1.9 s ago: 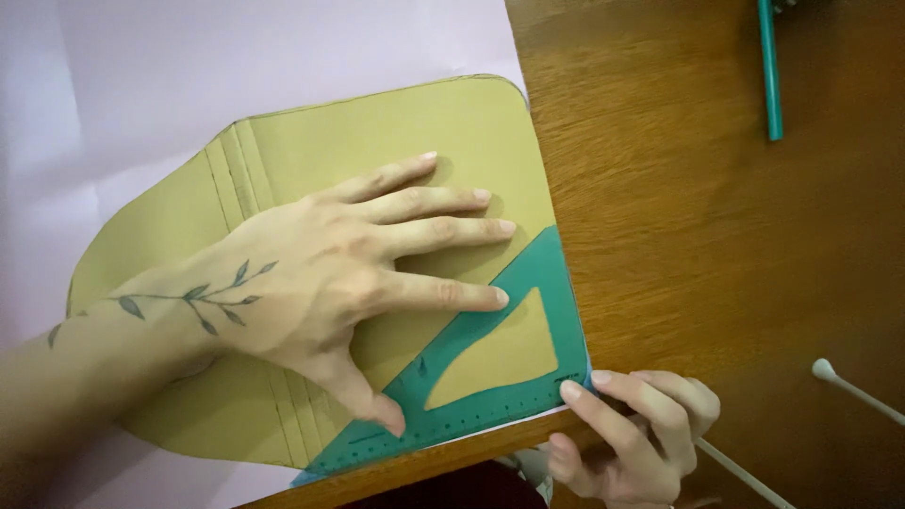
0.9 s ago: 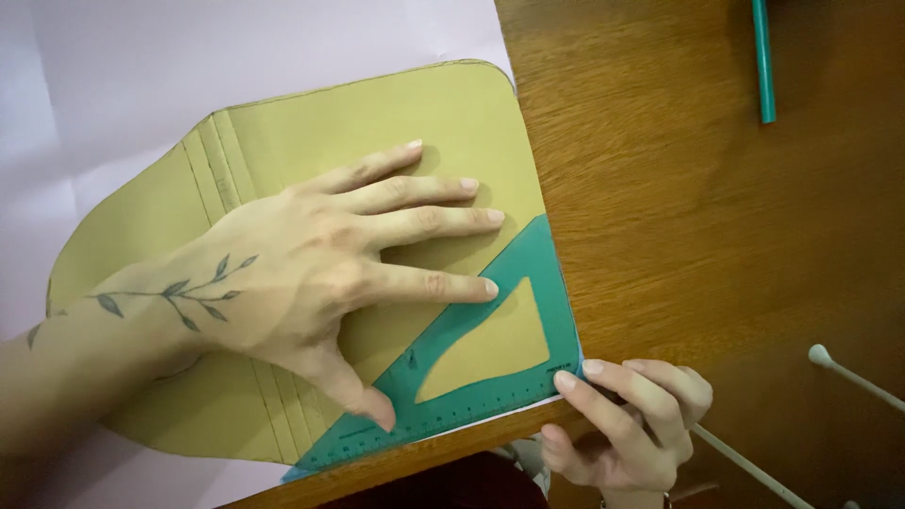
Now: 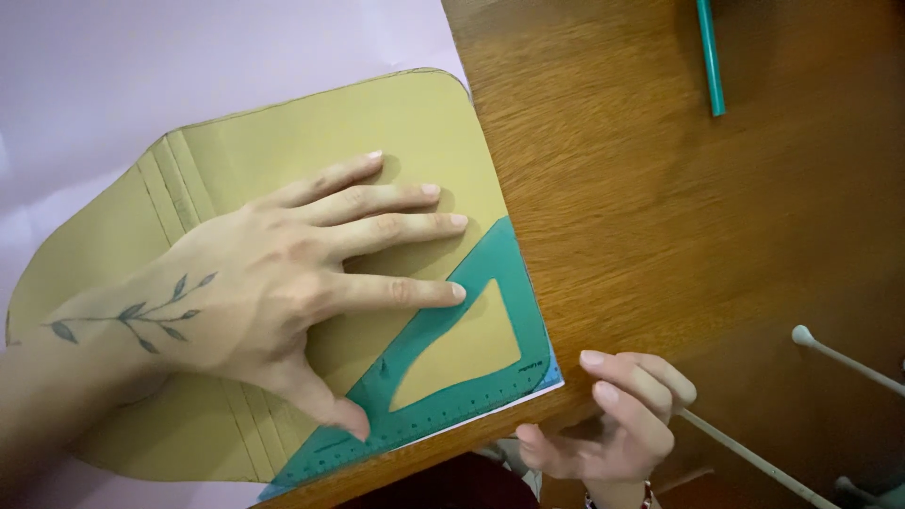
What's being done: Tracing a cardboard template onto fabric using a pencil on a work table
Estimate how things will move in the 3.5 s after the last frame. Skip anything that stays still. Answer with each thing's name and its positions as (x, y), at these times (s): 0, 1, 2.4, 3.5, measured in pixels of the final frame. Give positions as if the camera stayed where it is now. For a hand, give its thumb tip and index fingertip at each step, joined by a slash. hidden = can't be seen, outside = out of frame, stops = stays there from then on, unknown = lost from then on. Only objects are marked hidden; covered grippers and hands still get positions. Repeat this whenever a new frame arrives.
teal triangular set square: (438, 363) (438, 367) (470, 370) (614, 146)
left hand: (364, 450)/(465, 294) (362, 455)/(463, 300) (347, 457)/(459, 296) (355, 450)/(476, 347)
right hand: (526, 430)/(606, 398) (525, 434)/(555, 384) (514, 437)/(505, 412) (679, 146)/(685, 103)

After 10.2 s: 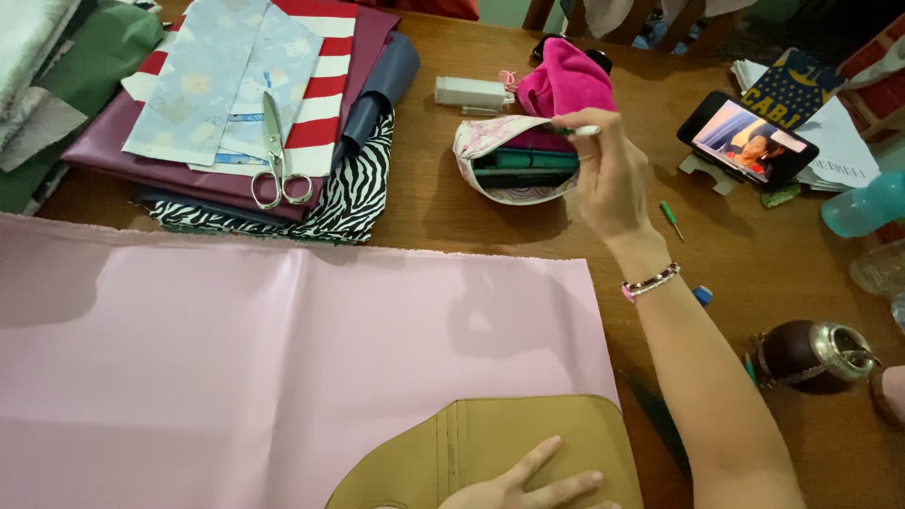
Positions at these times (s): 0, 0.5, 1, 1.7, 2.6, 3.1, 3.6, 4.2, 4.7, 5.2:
teal pencil: (749, 369) (749, 369) (772, 384) (694, 452) (497, 396) (472, 425) (428, 479) outside (508, 499) (648, 490)
tan cardboard template: (488, 455) (488, 455) (488, 455) (488, 455) (488, 455) (488, 455) (488, 455) (488, 455) (488, 455) outside
right hand: (577, 131)/(566, 125) (532, 131)/(512, 107) (743, 401)/(745, 397) (657, 426)/(651, 415) (511, 410)/(518, 404) (532, 378)/(544, 367) (514, 396)/(527, 390) outside (525, 482)/(498, 476) outside/(579, 446)

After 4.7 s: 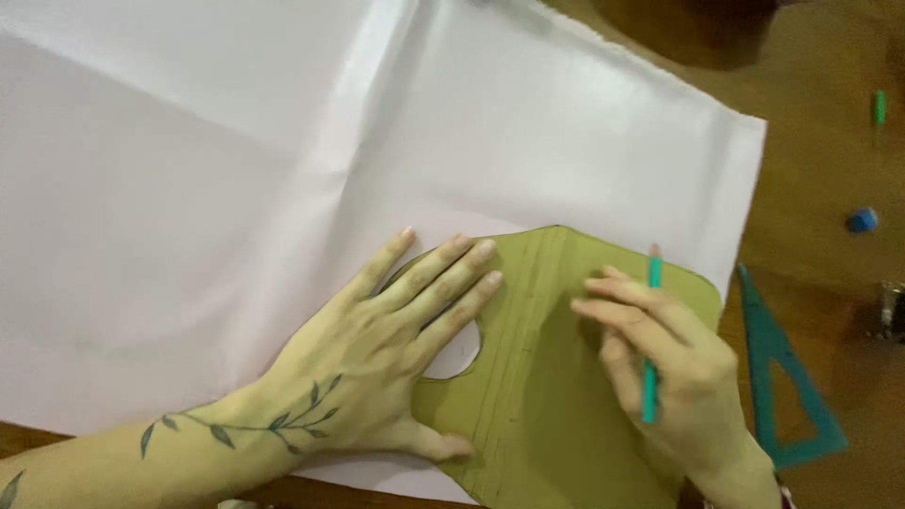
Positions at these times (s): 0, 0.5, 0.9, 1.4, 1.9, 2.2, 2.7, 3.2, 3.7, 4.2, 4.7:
teal pencil: (652, 336) (732, 375) (737, 330) (730, 330) (790, 410) outside outside outside outside outside outside
tan cardboard template: (552, 361) (535, 360) (516, 357) (502, 321) stops
left hand: (479, 456)/(502, 274) (462, 449)/(519, 278) (463, 450)/(542, 309) (662, 500)/(667, 493) (634, 504)/(687, 506) outside outside/(693, 507) outside/(695, 504) outside/(694, 503) outside/(691, 502) outside
right hand: (607, 333)/(580, 317) (634, 443)/(670, 320) (644, 480)/(688, 316) (650, 479)/(687, 322) outside/(818, 383) outside outside outside outside outside outside

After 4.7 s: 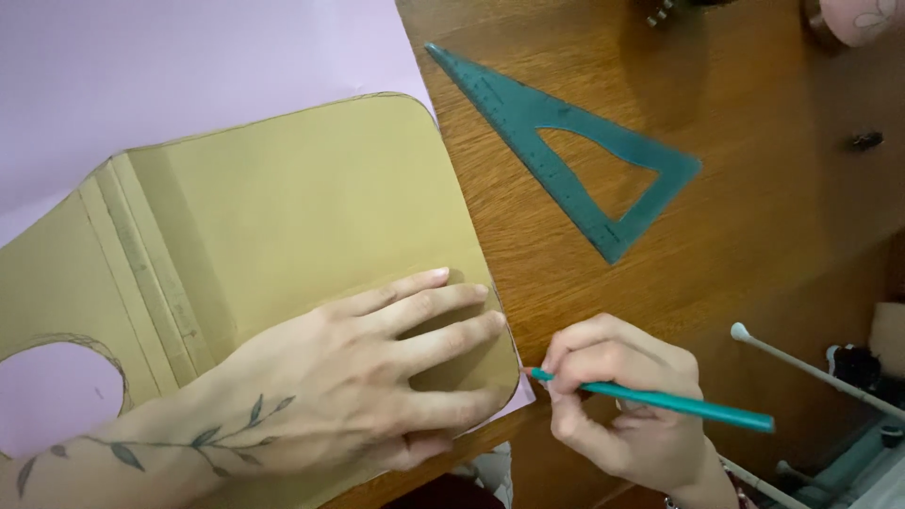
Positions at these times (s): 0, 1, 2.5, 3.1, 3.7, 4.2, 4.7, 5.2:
teal pencil: (648, 397) (635, 423) (563, 475) (539, 491) (506, 507) outside (605, 410) (585, 414)
left hand: (453, 444)/(500, 395) (445, 458)/(498, 402) (436, 456)/(500, 414) (428, 453)/(504, 409) (428, 462)/(509, 411) (431, 464)/(507, 414) (436, 457)/(497, 378) (428, 442)/(410, 421)
right hand: (550, 384)/(556, 398) (533, 414)/(541, 426) (470, 453)/(478, 463) (452, 450)/(455, 476) (418, 470)/(420, 493) (402, 479)/(397, 504) (537, 426)/(550, 410) (486, 397)/(513, 371)

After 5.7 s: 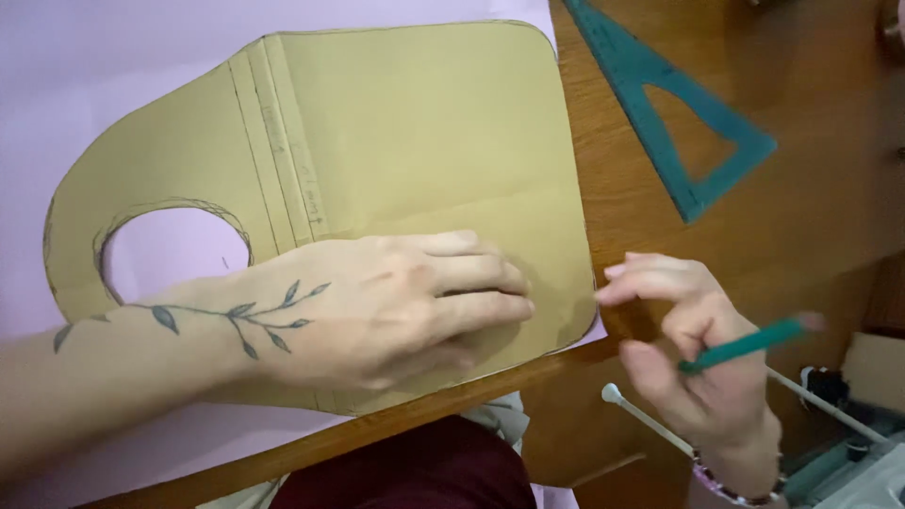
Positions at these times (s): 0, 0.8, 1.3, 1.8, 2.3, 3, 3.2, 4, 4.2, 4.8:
teal pencil: (749, 344) (797, 281) (677, 412) (609, 416) (590, 416) (543, 441) (702, 407) (590, 181) (589, 176) (588, 170)
left hand: (484, 357)/(519, 321) (489, 363)/(546, 314) (450, 377)/(523, 345) (440, 384)/(503, 352) (443, 384)/(496, 356) (446, 386)/(497, 354) (439, 383)/(511, 356) (440, 346)/(529, 341) (475, 254)/(497, 253) (487, 247)/(500, 135)
right hand: (638, 341)/(684, 354) (607, 308)/(707, 312) (566, 391)/(579, 395) (496, 378)/(500, 385) (481, 384)/(483, 391) (450, 405)/(451, 413) (590, 395)/(606, 394) (514, 210)/(492, 121) (510, 219)/(491, 115) (508, 224)/(505, 115)

